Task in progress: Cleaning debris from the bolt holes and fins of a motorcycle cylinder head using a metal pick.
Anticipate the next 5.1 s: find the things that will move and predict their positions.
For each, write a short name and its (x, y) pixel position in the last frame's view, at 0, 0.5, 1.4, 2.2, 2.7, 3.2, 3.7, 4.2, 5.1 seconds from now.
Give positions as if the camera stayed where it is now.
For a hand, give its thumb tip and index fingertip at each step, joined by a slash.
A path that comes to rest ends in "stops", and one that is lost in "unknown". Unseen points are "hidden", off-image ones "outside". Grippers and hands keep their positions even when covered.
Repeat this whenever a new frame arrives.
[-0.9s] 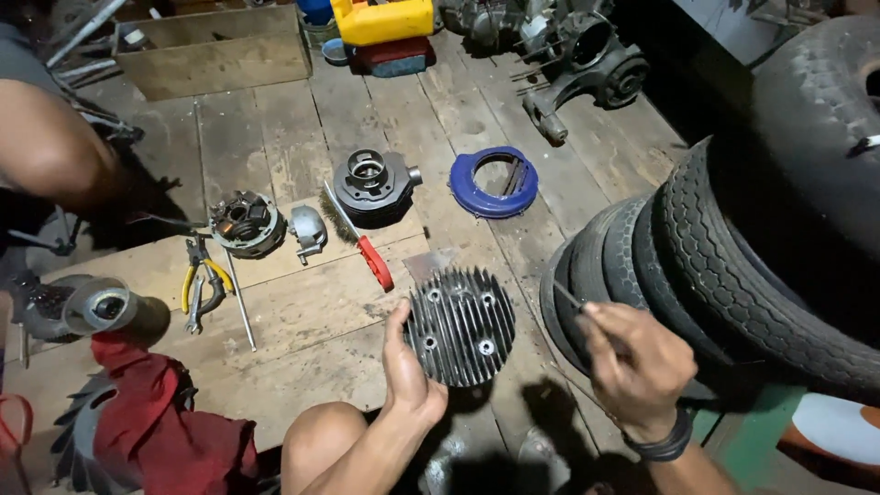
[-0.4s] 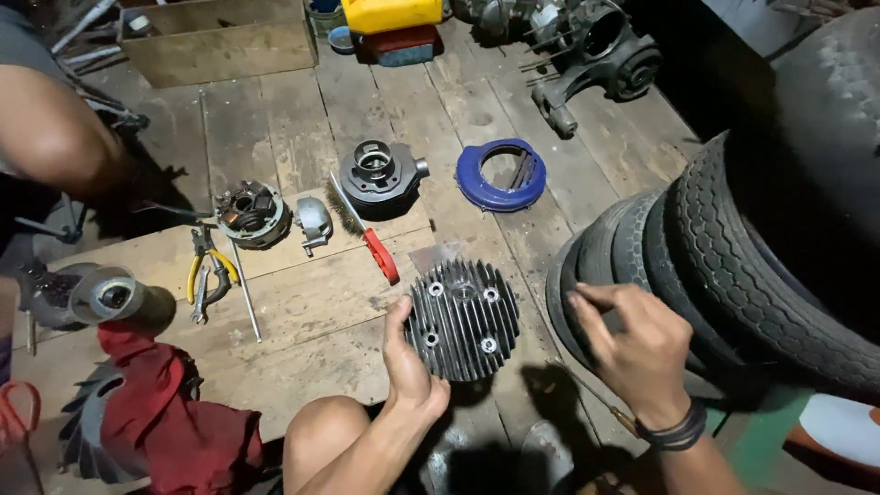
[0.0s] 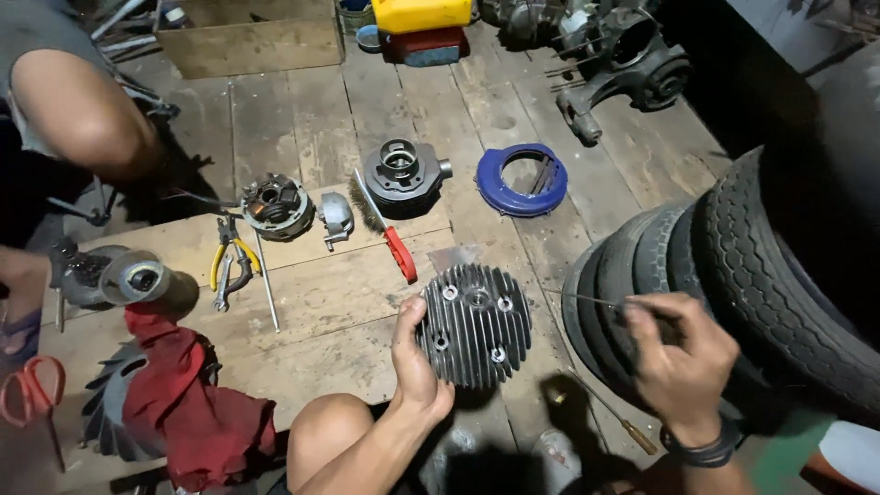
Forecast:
finned motorcycle cylinder head: (473, 326) (478, 339) (481, 353) stops
thin metal pick: (605, 302) (583, 319) (552, 350) (555, 355) (551, 353) (540, 342) (535, 350) (541, 348) (536, 338)
left hand: (419, 306)/(419, 319) (425, 314)/(430, 309) (437, 344)/(442, 312) (437, 339)/(442, 313) (442, 342)/(445, 313) (455, 347)/(451, 319) (448, 343)/(448, 315) (452, 351)/(454, 318) (441, 330)/(451, 313)
right hand: (635, 307)/(639, 305) (611, 320)/(616, 320) (517, 337)/(520, 337) (521, 341)/(519, 347) (517, 343)/(516, 345) (508, 336)/(509, 337) (501, 341)/(504, 339) (508, 336)/(511, 343) (506, 332)/(514, 332)

